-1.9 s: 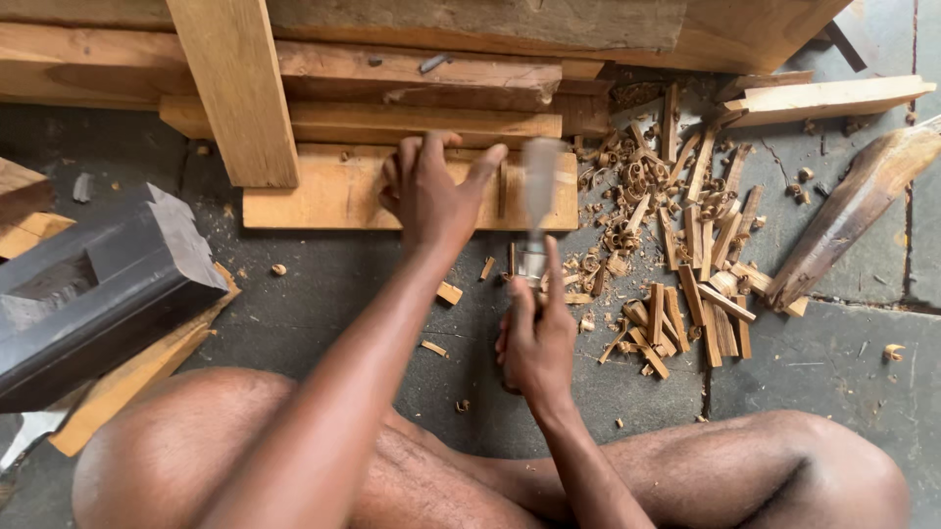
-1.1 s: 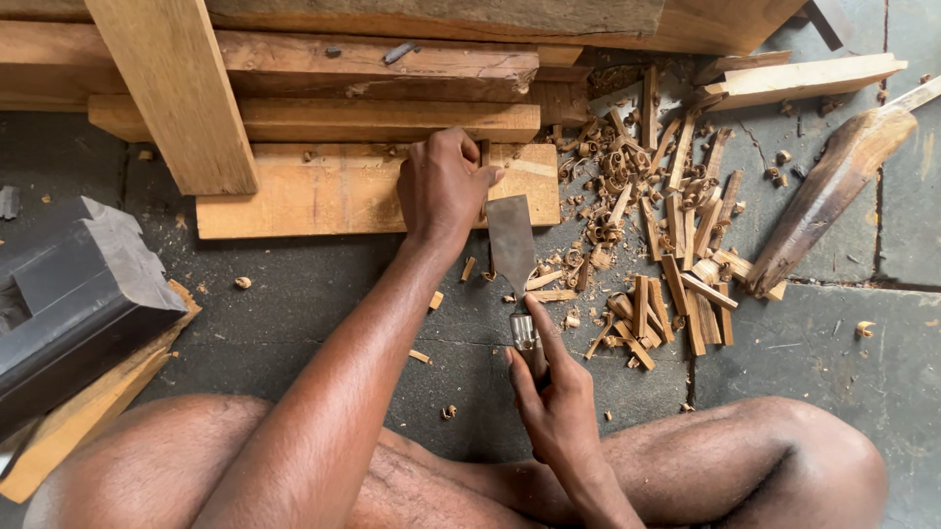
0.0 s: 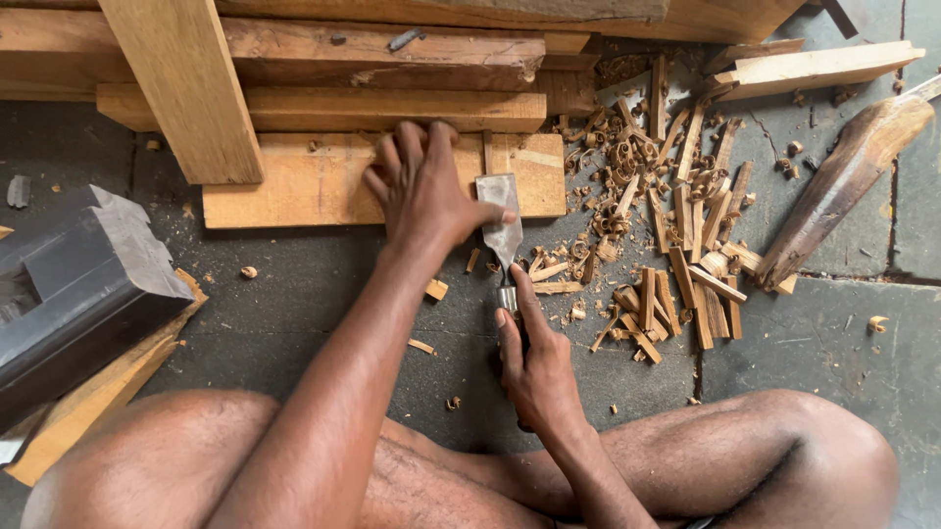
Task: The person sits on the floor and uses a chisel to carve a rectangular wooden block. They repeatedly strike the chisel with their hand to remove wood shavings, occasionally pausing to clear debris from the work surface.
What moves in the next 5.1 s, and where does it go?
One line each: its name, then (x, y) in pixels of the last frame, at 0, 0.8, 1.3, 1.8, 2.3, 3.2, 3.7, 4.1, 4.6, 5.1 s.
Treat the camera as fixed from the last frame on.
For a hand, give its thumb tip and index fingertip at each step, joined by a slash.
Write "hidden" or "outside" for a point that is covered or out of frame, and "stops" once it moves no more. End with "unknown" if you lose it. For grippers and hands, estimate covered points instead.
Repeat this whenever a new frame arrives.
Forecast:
wide chisel with wooden handle: (507, 298) (520, 256) (532, 303) (509, 320) (507, 308) (550, 287) (550, 290) (510, 311) (510, 305) (500, 272)
left hand: (505, 223)/(447, 142) (499, 139)/(444, 147) (477, 160)/(469, 164) (478, 155)/(460, 163) (505, 236)/(432, 143) (436, 155)/(472, 140) (469, 169)/(466, 163) (473, 169)/(461, 167) (486, 184)/(457, 154) (496, 210)/(446, 171)
right hand: (503, 319)/(522, 268) (509, 280)/(533, 226) (519, 328)/(545, 274) (503, 345)/(520, 289) (500, 329)/(519, 276) (536, 306)/(564, 256) (536, 309)/(565, 259) (501, 336)/(519, 278) (502, 320)/(520, 262) (495, 291)/(514, 238)

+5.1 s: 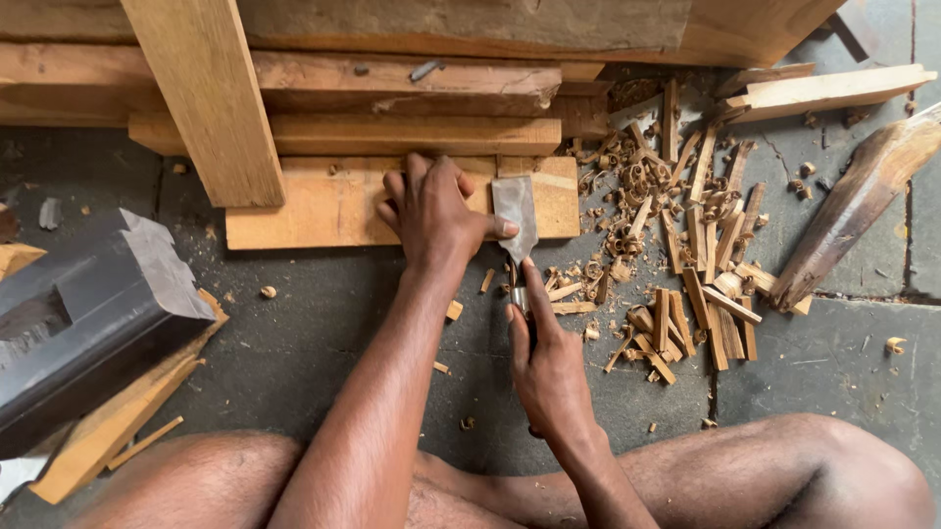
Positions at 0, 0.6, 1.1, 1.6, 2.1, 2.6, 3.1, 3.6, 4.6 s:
wide chisel with wooden handle: (519, 298) (574, 277) (545, 313) (547, 304) (547, 304) (547, 304) (547, 304) (547, 304) (551, 341)
thin brown wooden strip: (497, 168) (497, 168) (452, 233) hidden hidden hidden hidden hidden hidden
thin pale-edged wooden strip: (731, 306) (731, 306) (731, 306) (731, 306) (723, 306) (653, 323) (628, 307) (467, 185) (494, 184)
left hand: (514, 234)/(465, 196) (496, 196)/(463, 176) (441, 254)/(444, 231) (405, 302)/(403, 254) (495, 285)/(489, 250) (614, 326)/(613, 271) (592, 322)/(609, 291) (476, 205)/(447, 182) (505, 187)/(486, 200)
right hand: (513, 316)/(532, 263) (556, 285)/(588, 237) (528, 335)/(555, 275) (719, 316)/(726, 289) (715, 313)/(718, 295) (675, 330)/(676, 310) (641, 310)/(667, 275) (507, 378)/(569, 305) (541, 396)/(571, 316)

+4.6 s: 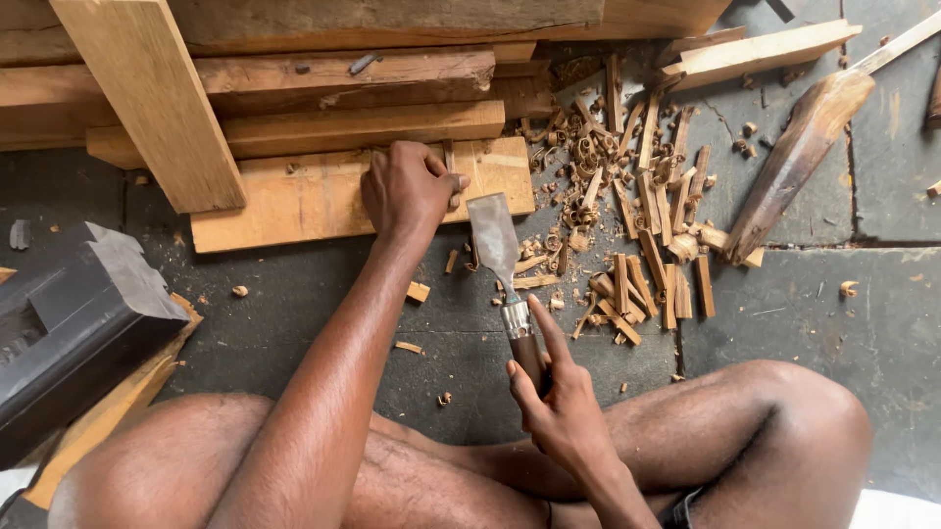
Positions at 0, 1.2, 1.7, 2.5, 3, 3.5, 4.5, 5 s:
wide chisel with wooden handle: (516, 316) (489, 317) (482, 300) (558, 284) (498, 320) (489, 313) (548, 265) (504, 315)
left hand: (464, 177)/(447, 191) (484, 246)/(406, 160) (482, 228)/(398, 149) (411, 218)/(451, 171) (405, 210)/(453, 185) (479, 243)/(381, 151) (435, 204)/(409, 158) (459, 176)/(443, 182)
right hand: (513, 370)/(536, 292) (482, 349)/(507, 286) (476, 327)/(504, 270) (551, 315)/(584, 261) (492, 357)/(510, 292) (487, 344)/(504, 288) (532, 294)/(571, 241) (499, 349)/(515, 284)

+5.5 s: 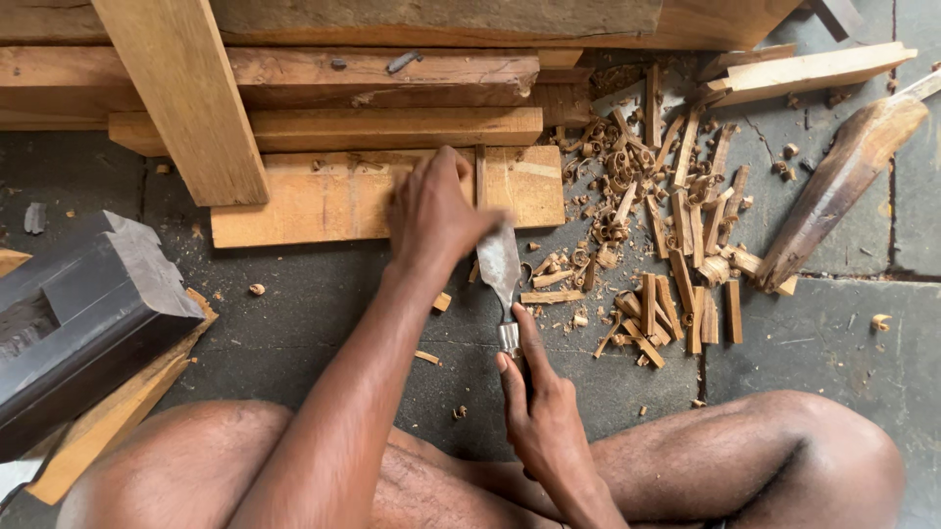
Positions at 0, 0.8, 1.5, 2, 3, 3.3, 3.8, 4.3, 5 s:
wide chisel with wooden handle: (509, 334) (484, 264) (554, 313) (530, 321) (517, 323) (513, 310) (499, 256) (580, 299) (525, 317)
left hand: (510, 222)/(457, 173) (494, 171)/(445, 176) (489, 181)/(482, 182) (474, 172)/(468, 182) (514, 234)/(447, 190) (512, 223)/(460, 228) (503, 156)/(456, 174) (509, 181)/(473, 171) (485, 179)/(472, 172)
right hand: (502, 358)/(522, 301) (474, 281)/(499, 233) (545, 334)/(567, 282) (520, 348)/(541, 289) (511, 345)/(529, 290) (505, 330)/(526, 278) (486, 270)/(513, 219) (573, 317)/(597, 268) (518, 348)/(536, 283)

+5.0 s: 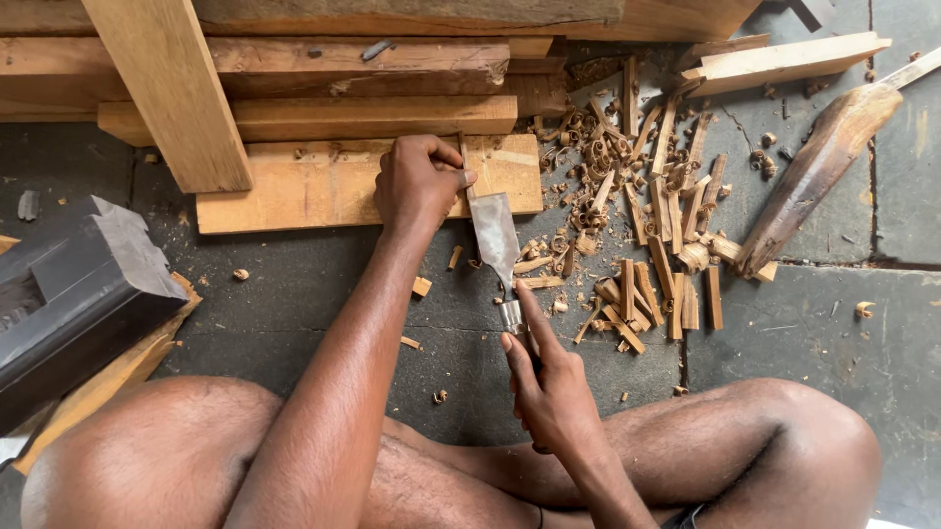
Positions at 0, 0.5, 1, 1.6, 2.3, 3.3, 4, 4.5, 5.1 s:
wide chisel with wooden handle: (512, 313) (505, 316) (502, 287) (557, 257) (536, 306) (523, 316) (505, 326) (505, 329) (501, 322)
left hand: (473, 176)/(459, 169) (483, 192)/(454, 166) (500, 205)/(416, 163) (450, 188)/(415, 155) (484, 186)/(473, 155) (467, 180)/(458, 184) (475, 182)/(456, 188) (474, 186)/(455, 189) (500, 261)/(414, 164)
right hand: (504, 344)/(523, 279) (500, 340)/(518, 283) (498, 309)/(514, 253) (544, 280)/(577, 230) (529, 336)/(549, 280) (516, 344)/(533, 284) (498, 356)/(516, 294) (500, 358)/(516, 299) (497, 344)/(511, 287)

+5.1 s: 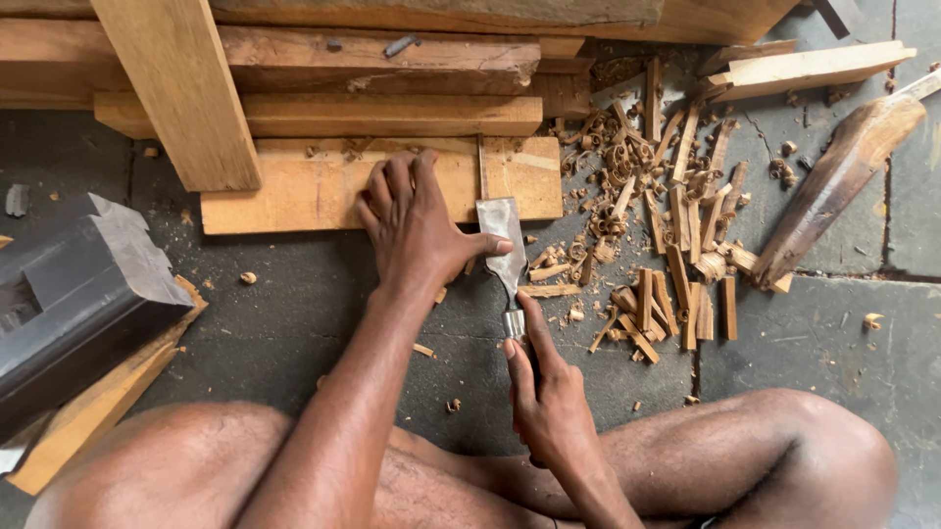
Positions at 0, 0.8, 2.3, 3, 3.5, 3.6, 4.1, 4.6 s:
wide chisel with wooden handle: (515, 322) (510, 237) (527, 308) (497, 252) (606, 305) (589, 309) (516, 297) (499, 299)
thin pale-edged wooden strip: (482, 169) (482, 169) (482, 169) (490, 172) (495, 174) (483, 162) (474, 160) (482, 149)
left hand: (513, 258)/(427, 154) (505, 150)/(432, 124) (521, 235)/(446, 142) (495, 156)/(440, 141) (472, 174)/(483, 167) (461, 165)/(463, 173) (481, 149)/(464, 151) (503, 178)/(454, 140)
right hand: (510, 344)/(525, 286) (500, 251)/(526, 199) (520, 334)/(538, 275) (488, 273)/(512, 226) (595, 326)/(620, 276) (582, 333)/(605, 284) (507, 323)/(525, 270) (495, 319)/(515, 267)

